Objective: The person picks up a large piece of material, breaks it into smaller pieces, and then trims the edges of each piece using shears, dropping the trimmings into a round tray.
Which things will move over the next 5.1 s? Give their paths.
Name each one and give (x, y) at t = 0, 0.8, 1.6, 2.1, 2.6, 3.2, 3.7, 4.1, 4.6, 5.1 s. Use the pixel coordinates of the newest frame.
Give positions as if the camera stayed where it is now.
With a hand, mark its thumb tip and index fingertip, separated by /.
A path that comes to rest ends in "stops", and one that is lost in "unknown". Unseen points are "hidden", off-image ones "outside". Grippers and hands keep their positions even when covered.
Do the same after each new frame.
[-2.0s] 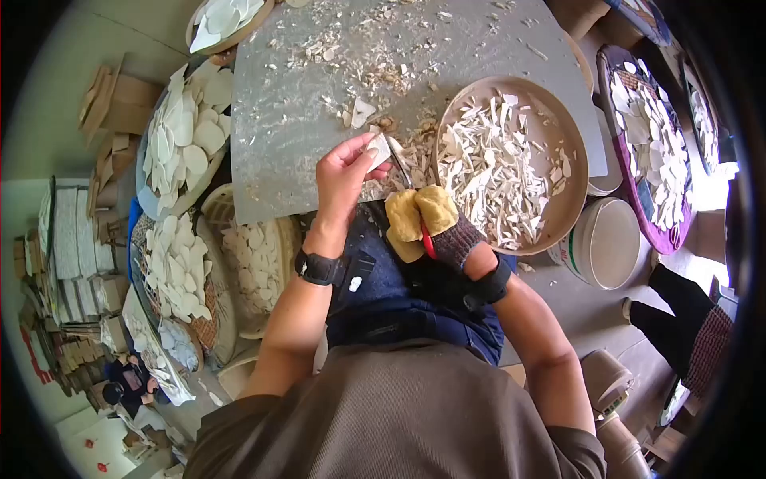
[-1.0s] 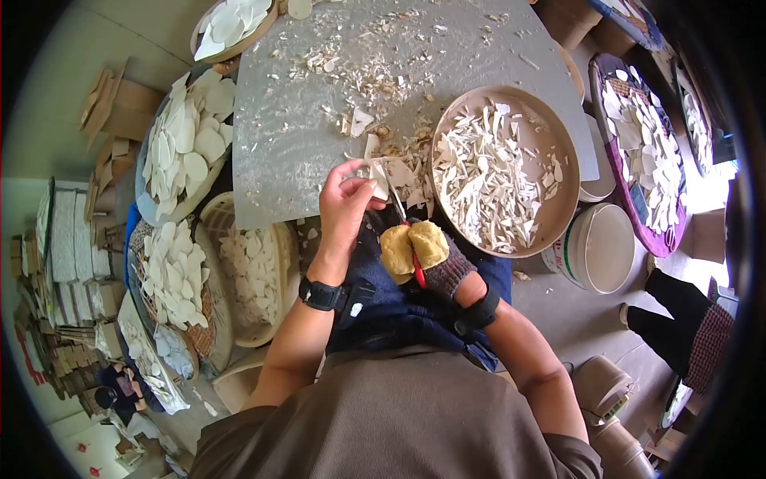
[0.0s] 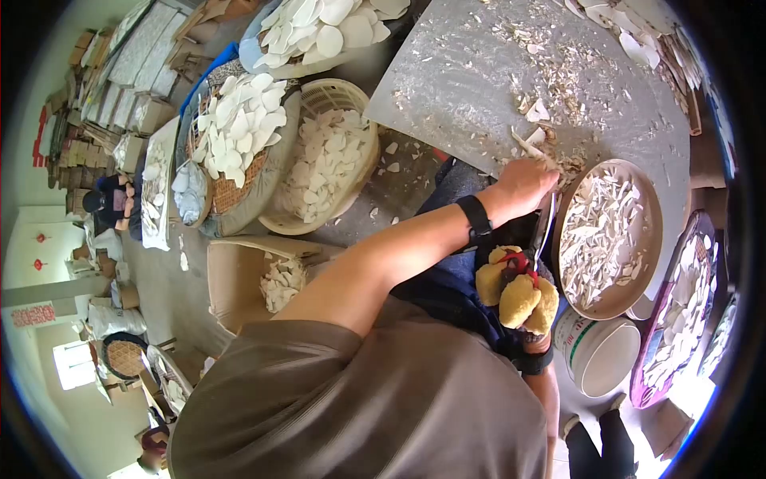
shears with padded red handles: (528, 271) (521, 247) (529, 252) (526, 252) (526, 251) (531, 260) (521, 258) (524, 260) (526, 261) (524, 271)
small squarish white piece: (549, 184) (539, 194) (545, 201) (539, 193) (546, 196) (466, 166) hidden hidden hidden hidden
triangular white piece: (537, 111) (537, 111) (537, 111) (537, 111) (537, 111) (537, 111) (540, 114) (535, 130) (508, 112) (252, 253)
left hand: (544, 187)/(552, 179) (533, 199)/(531, 180) (539, 197)/(543, 183) (535, 189)/(536, 174) (542, 193)/(538, 181) (464, 155)/(468, 155) (540, 120)/(546, 109) (533, 118)/(538, 119) (504, 102)/(508, 102) (243, 260)/(245, 253)
right hand: (528, 271)/(512, 253) (508, 250)/(505, 239) (509, 265)/(517, 257) (509, 266)/(512, 254) (499, 273)/(511, 258) (511, 272)/(515, 265) (500, 281)/(513, 260) (510, 273)/(510, 263) (518, 273)/(513, 268) (531, 281)/(521, 274)

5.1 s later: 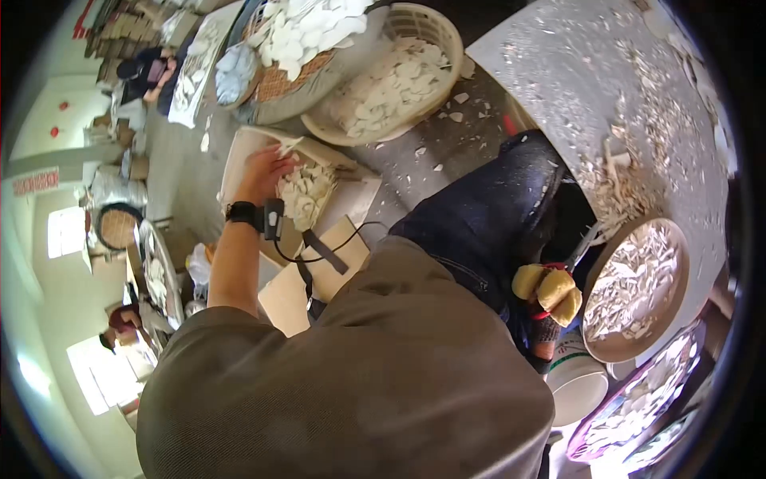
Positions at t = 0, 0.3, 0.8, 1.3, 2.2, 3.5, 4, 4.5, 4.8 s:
shears with padded red handles: (559, 277) (558, 271) (557, 281) (551, 282) (582, 328) (701, 283) (697, 261) (698, 242) (698, 242)
left hand: (277, 151)/(281, 145) (260, 144)/(256, 136) unknown
right hand: (562, 290)/(555, 278) (559, 285)/(553, 271) (556, 290)/(557, 277) (555, 288)/(554, 275) (578, 334)/(582, 320) (689, 295)/(702, 286) (710, 268)/(712, 274) unknown

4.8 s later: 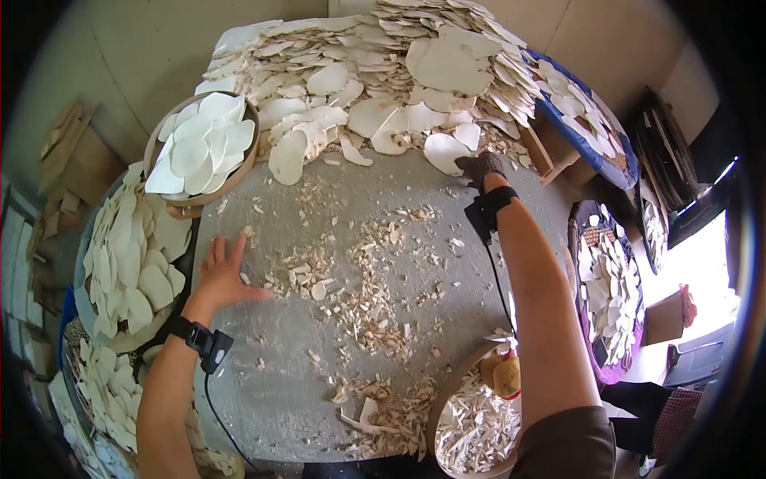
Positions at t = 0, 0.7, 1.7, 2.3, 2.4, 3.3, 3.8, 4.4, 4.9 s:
round white slice: (446, 153) (410, 239) hidden hidden hidden hidden hidden hidden hidden
bunch of large flat slices: (450, 69) (450, 69) (395, 212) (384, 286) stops
right hand: (459, 163)/(472, 167) (453, 111)/(453, 108) (432, 255)/(425, 245) (388, 124)/(411, 126) (377, 130)/(408, 125) (297, 175)/(278, 128) (324, 166)/(286, 129) (315, 145)/(287, 119) (332, 171)/(320, 163)

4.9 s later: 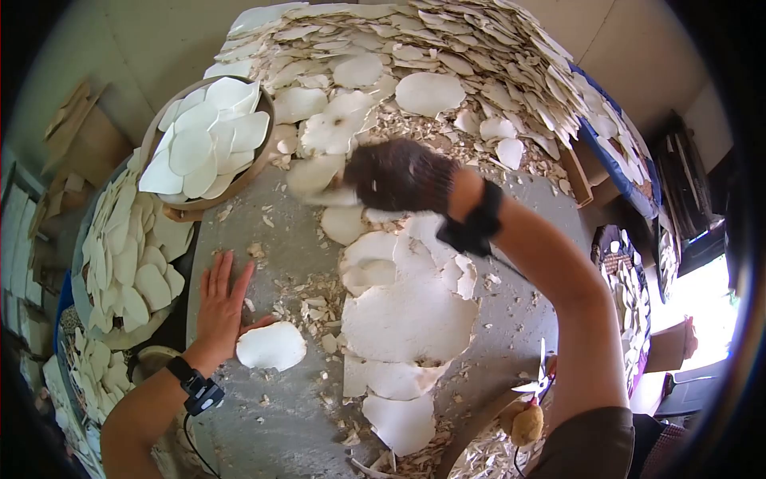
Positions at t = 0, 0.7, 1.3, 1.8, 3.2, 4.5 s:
wide oval white slice: (430, 93) (428, 92) (424, 99) (360, 388) stops
small oval white slice: (510, 153) (510, 153) (510, 153) (511, 154) (440, 348) (440, 348)
right hand: (364, 190)/(349, 179) (442, 95)/(439, 98) (434, 117)/(438, 109) (505, 151)/(522, 141) (463, 120)/(463, 106) (483, 143)/(489, 140)

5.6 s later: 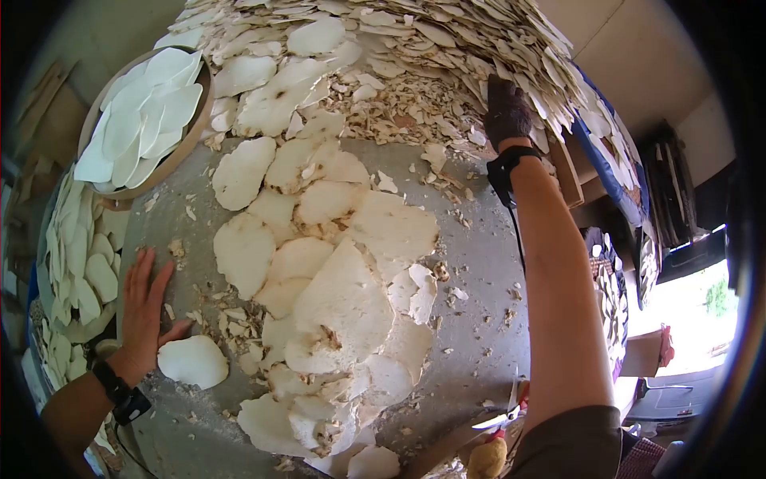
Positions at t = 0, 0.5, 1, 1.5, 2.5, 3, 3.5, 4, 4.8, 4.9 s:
long slice with dark spot: (281, 96) (281, 96) (281, 96) (281, 96) (281, 96) (281, 96) (281, 96) (281, 96) (276, 81) (289, 81)
large slice with brown center mark: hidden (416, 157) (322, 371) stops
brown-edged cream slice: hidden hidden hidden hidden hidden hidden hidden (299, 116) (220, 303) (220, 303)
right hand: (497, 103)/(494, 77) (477, 200)/(458, 152) (476, 113)/(477, 107) (479, 111)/(481, 111) (456, 175)/(459, 169) (438, 105)/(454, 89) (461, 124)/(458, 86) (376, 53)/(378, 64) (309, 70)/(315, 70) (342, 92)/(335, 62)

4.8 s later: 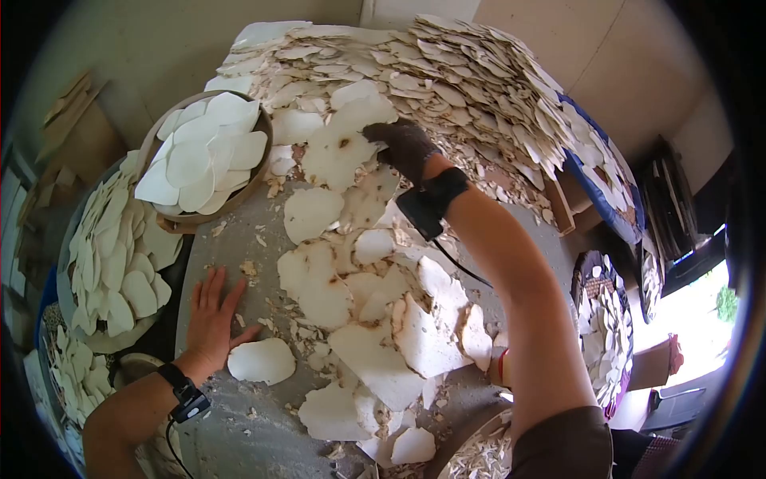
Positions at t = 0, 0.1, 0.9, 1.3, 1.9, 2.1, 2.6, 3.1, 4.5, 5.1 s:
long slice with dark spot: (343, 144) (358, 147) (309, 425) stops
broad brown-stained slice: hidden hidden hidden hidden hidden hidden hidden hidden (436, 375) outside
left hand: (253, 329)/(240, 283) (252, 328)/(240, 282) (253, 326)/(242, 282) (251, 328)/(243, 282) (255, 324)/(245, 279) (258, 324)/(246, 279) (258, 325)/(245, 279) (260, 323)/(246, 280) (250, 324)/(241, 286) outside
right hand: (370, 139)/(371, 137) (396, 159)/(391, 136) (350, 211)/(350, 203) (438, 192)/(433, 189) (512, 143)/(523, 141) (511, 142)/(523, 139) (511, 147)/(521, 144) (510, 147)/(519, 143) (476, 372)/(462, 347) outside

